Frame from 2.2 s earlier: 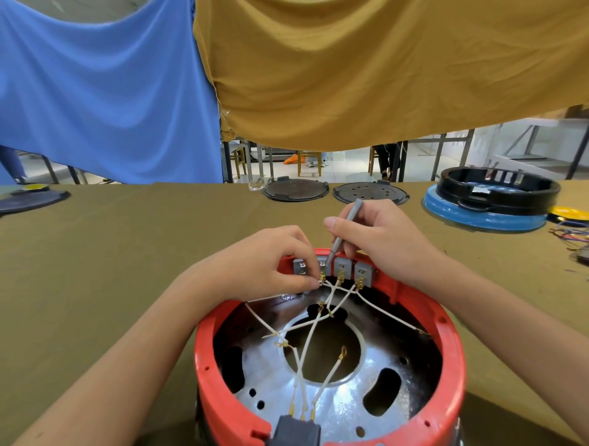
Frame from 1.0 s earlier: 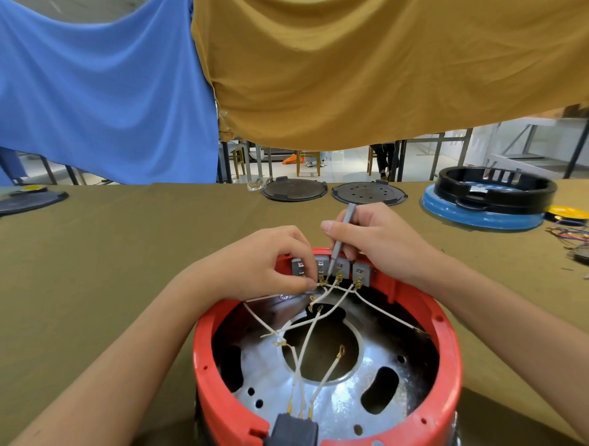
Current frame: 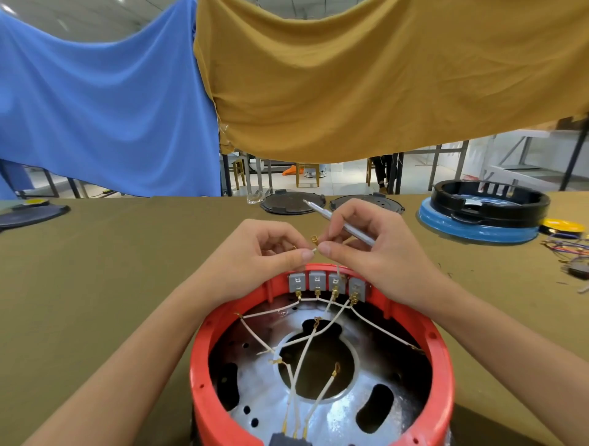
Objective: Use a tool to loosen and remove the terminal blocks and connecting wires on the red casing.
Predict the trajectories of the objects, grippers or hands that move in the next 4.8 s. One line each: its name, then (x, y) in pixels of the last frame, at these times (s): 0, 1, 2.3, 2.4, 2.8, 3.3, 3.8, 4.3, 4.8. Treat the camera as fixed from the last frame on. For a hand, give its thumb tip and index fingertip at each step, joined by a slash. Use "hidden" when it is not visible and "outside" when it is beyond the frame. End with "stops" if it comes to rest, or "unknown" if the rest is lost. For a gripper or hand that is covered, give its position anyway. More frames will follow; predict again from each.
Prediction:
red round casing: (322, 364) (307, 361) (309, 367) (311, 367) (312, 367) (310, 366) stops
slim grey metal tool: (341, 223) (389, 243) (335, 258) (335, 258) (335, 253) stops
short white wire with brass terminals: (318, 250) (392, 273) hidden hidden hidden hidden hidden hidden hidden
white wire with brass terminals: (327, 310) (327, 310) (307, 309) (310, 306) (312, 305) (305, 310) (307, 312) stops
left hand: (314, 255)/(315, 254) (284, 265)/(304, 259) (305, 294)/(314, 291) (305, 294)/(315, 292) (308, 301)/(315, 291) (313, 307)/(323, 304) stops
right hand: (320, 247)/(331, 237) (390, 265)/(391, 259) (315, 251)/(323, 266) (313, 255)/(320, 267) (314, 250)/(321, 264) (317, 246)/(325, 261) (320, 239)/(328, 258) stops

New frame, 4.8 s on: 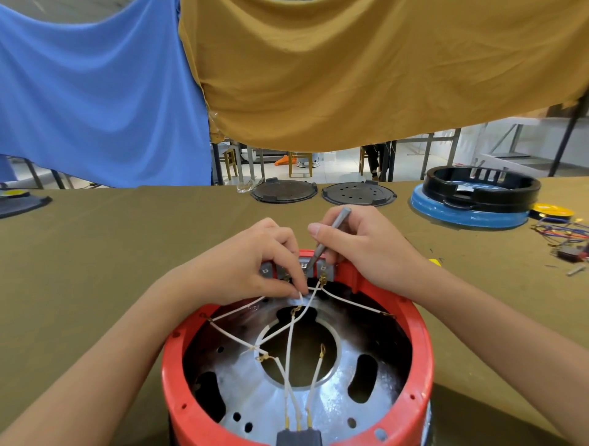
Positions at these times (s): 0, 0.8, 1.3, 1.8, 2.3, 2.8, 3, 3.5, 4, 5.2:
slim grey metal tool: (329, 236) (334, 218) (334, 211) (355, 205) (369, 203) (391, 206) (384, 228) (360, 196) (337, 231) (331, 237)
white wire with brass terminals: (300, 297) (272, 215) (297, 223) (310, 217) (326, 212) (387, 237) (398, 264) (397, 262) hidden hidden
left hand: (304, 297)/(312, 294) (291, 230)/(286, 222) (296, 221)/(291, 226) (303, 239)/(299, 217) (285, 258)/(299, 250) (287, 257)/(301, 249) (286, 257)/(301, 251) (293, 269)/(314, 252) (308, 282)/(305, 285) (319, 279)/(311, 282)
right hand: (310, 224)/(317, 243) (313, 221)/(312, 231) (318, 233)/(324, 224) (333, 221)/(340, 209) (347, 218)/(362, 199) (382, 221)/(383, 209) (377, 242)/(374, 237) (359, 181)/(340, 200) (319, 222)/(325, 243) (315, 225)/(322, 246)

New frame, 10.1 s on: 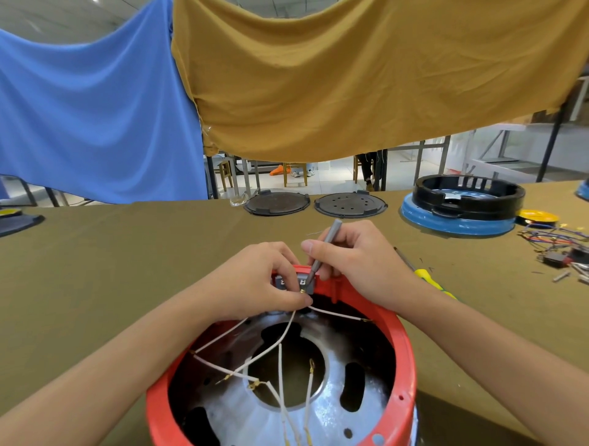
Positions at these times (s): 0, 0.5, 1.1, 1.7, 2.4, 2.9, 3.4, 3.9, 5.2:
red round casing: (282, 372) (281, 372) (283, 372) (283, 372) (285, 372) (296, 357) (301, 367) (315, 361) (304, 369)
slim grey metal tool: (323, 252) (322, 254) (335, 225) (330, 225) (378, 235) (350, 230) (371, 238) (367, 238) (384, 256)
long white wire with brass terminals: (269, 349) (265, 348) (266, 286) (316, 271) (377, 272) hidden hidden hidden hidden
left hand: (313, 300)/(300, 303) (312, 300)/(300, 303) (292, 234)/(292, 245) (290, 230)/(288, 235) (256, 286)/(262, 281) (252, 286)/(243, 260) (275, 266)/(275, 248) (240, 294)/(253, 275) (256, 277)/(253, 272)
right hand: (304, 242)/(310, 262) (306, 240)/(312, 263) (312, 224)/(312, 239) (302, 252)/(310, 235) (364, 259)/(365, 247) (325, 246)/(331, 239) (347, 253)/(353, 247) (354, 267)/(350, 248) (362, 281)/(366, 267)

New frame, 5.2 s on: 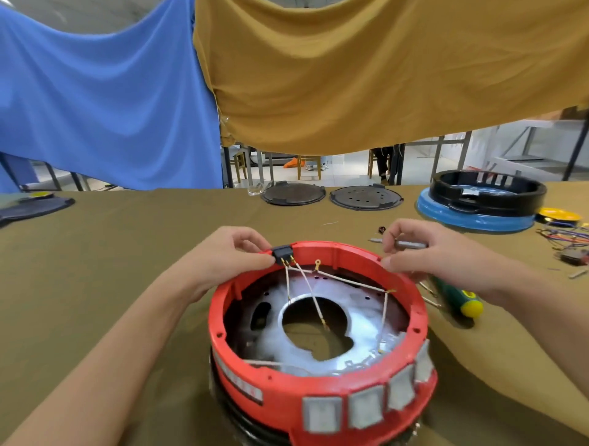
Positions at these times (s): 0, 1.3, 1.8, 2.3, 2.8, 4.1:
red round casing: (320, 342) (310, 350) (306, 356) stops
slim grey metal tool: (399, 244) (381, 229) (384, 251) (381, 258) stops
left hand: (276, 260)/(273, 255) (314, 258)/(314, 249) (343, 271)/(337, 278) (347, 274)/(349, 281) stops
right hand: (377, 267)/(382, 253) (375, 226)/(363, 226) (375, 229)/(376, 255) (369, 236)/(374, 261) (369, 240)/(372, 260) (370, 242)/(370, 259)

